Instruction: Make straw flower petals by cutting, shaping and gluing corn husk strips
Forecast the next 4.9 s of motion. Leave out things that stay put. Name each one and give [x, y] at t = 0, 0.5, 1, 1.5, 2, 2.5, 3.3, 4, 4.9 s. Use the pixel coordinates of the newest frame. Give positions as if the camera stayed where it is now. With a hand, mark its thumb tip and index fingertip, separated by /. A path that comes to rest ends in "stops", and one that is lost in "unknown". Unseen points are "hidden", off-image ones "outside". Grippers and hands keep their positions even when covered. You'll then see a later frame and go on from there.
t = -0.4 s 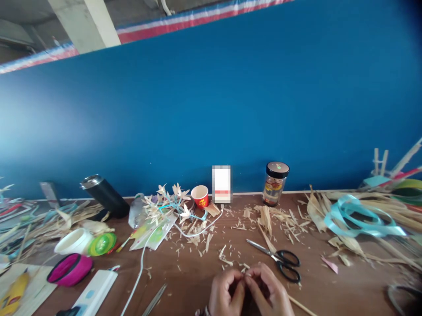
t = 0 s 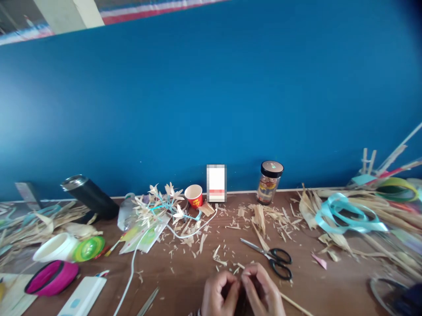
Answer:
narrow corn husk strip: [240, 275] [242, 277] [246, 296] [237, 307] [237, 308] [236, 308] stops
left hand: [238, 281]/[238, 292] [237, 278]/[238, 287] [240, 293]/[242, 301] [181, 253]/[186, 242] [181, 248]/[190, 232] [189, 264]/[189, 250] [185, 261]/[185, 264] [185, 272]/[185, 275] unknown
right hand: [245, 276]/[245, 280] [249, 275]/[250, 276] [253, 278]/[254, 277] [246, 285]/[243, 286] [243, 287]/[242, 289] [242, 286]/[241, 291] [241, 287]/[240, 294] stops

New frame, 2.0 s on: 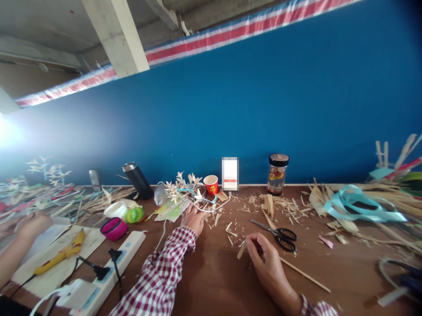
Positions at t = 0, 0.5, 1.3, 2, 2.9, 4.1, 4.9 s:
narrow corn husk strip: [242, 250] [241, 251] [240, 253] [239, 255] [239, 254] [224, 240] [234, 224]
pale pointed corn husk petal: hidden hidden hidden hidden hidden [207, 208] [217, 214]
left hand: [200, 221]/[207, 211] [206, 232]/[206, 222] [203, 227]/[203, 230] [202, 236]/[203, 238] unknown
right hand: [248, 240]/[247, 245] [247, 241]/[247, 247] [246, 241]/[246, 249] [245, 242]/[245, 250] [244, 242]/[245, 249] [227, 227]/[228, 234] [237, 212]/[236, 216]

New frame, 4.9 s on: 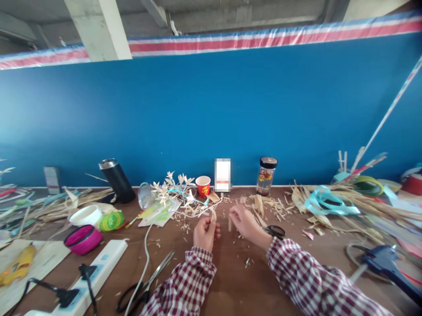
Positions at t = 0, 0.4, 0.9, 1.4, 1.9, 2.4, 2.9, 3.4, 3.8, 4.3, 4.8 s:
narrow corn husk strip: [230, 224] [221, 236] [222, 236] [222, 236] [222, 236] [222, 236] [222, 236] [222, 236] [222, 236] [222, 236] hidden
pale pointed corn husk petal: [213, 214] [216, 218] [215, 220] [215, 220] [213, 218] [213, 217] [213, 217] [213, 217] [212, 218] [211, 213] [204, 216]
left hand: [218, 217]/[215, 221] [215, 222]/[214, 223] [212, 226]/[214, 225] [211, 226]/[212, 226] [213, 231]/[213, 234] [208, 225]/[210, 226] [210, 228]/[213, 223] [210, 229]/[212, 219] [209, 229]/[210, 218] [214, 217]/[212, 217] [212, 215]/[209, 217]
right hand: [233, 212]/[232, 215] [227, 223]/[225, 225] [228, 222]/[226, 222] [221, 231]/[223, 231] [224, 231]/[225, 232] [228, 226]/[227, 228] [223, 231]/[223, 229] [221, 228]/[222, 227] [217, 214]/[216, 216] [218, 213]/[217, 218] [225, 233]/[226, 233]

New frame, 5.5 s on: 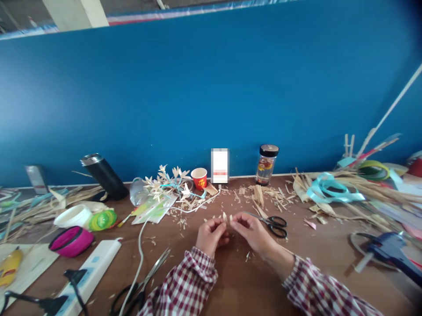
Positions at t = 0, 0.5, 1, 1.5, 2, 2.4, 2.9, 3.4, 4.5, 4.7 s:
pale pointed corn husk petal: [224, 218] [229, 221] [229, 223] [228, 222] [231, 221] [230, 221] [231, 223] [230, 222] [227, 219] [216, 215]
left hand: [227, 221]/[225, 222] [231, 225]/[230, 225] [233, 227]/[230, 227] [234, 228]/[228, 221] [235, 229]/[230, 223] [235, 229]/[231, 225] [235, 230]/[230, 229] [234, 227]/[230, 227] [230, 224]/[227, 226] [221, 217]/[217, 220]

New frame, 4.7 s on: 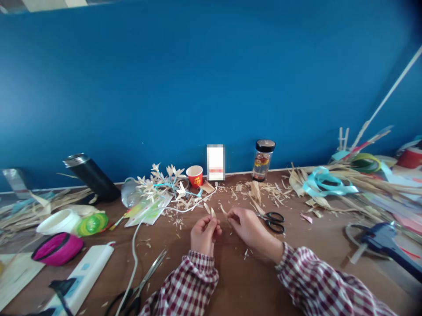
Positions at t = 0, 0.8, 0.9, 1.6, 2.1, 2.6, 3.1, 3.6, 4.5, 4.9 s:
pale pointed corn husk petal: [213, 214] [197, 211] [198, 211] [223, 216] stops
left hand: [218, 216]/[214, 219] [202, 211]/[198, 213] [203, 211]/[199, 213] [227, 223]/[226, 221] [228, 223]/[226, 222] [229, 223]/[225, 224] stops
right hand: [232, 219]/[230, 221] [211, 206]/[209, 207] [212, 204]/[211, 205] [226, 217]/[229, 221] [226, 217]/[228, 221] stops

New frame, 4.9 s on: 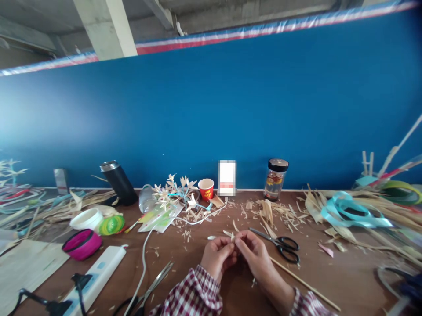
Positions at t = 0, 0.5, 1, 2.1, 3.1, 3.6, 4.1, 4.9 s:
pale pointed corn husk petal: [233, 237] [233, 236] [199, 220] [209, 223] [205, 225] [206, 226] [222, 231] [238, 243]
small curved corn husk petal: [235, 226] [235, 226] [235, 226] [220, 233] [218, 235] [217, 231] [223, 230] [238, 242]
left hand: [238, 243]/[234, 244] [237, 242]/[233, 241] [205, 224]/[202, 223] [214, 228]/[213, 226] [208, 229]/[208, 227] [210, 227]/[208, 227] [225, 232]/[224, 234] [240, 247]/[237, 245]
right hand: [237, 239]/[238, 243] [238, 239]/[236, 240] [240, 225]/[236, 223] [228, 232]/[225, 235] [226, 227]/[221, 226] [223, 226]/[219, 227] [227, 231]/[224, 230] [245, 239]/[242, 242]

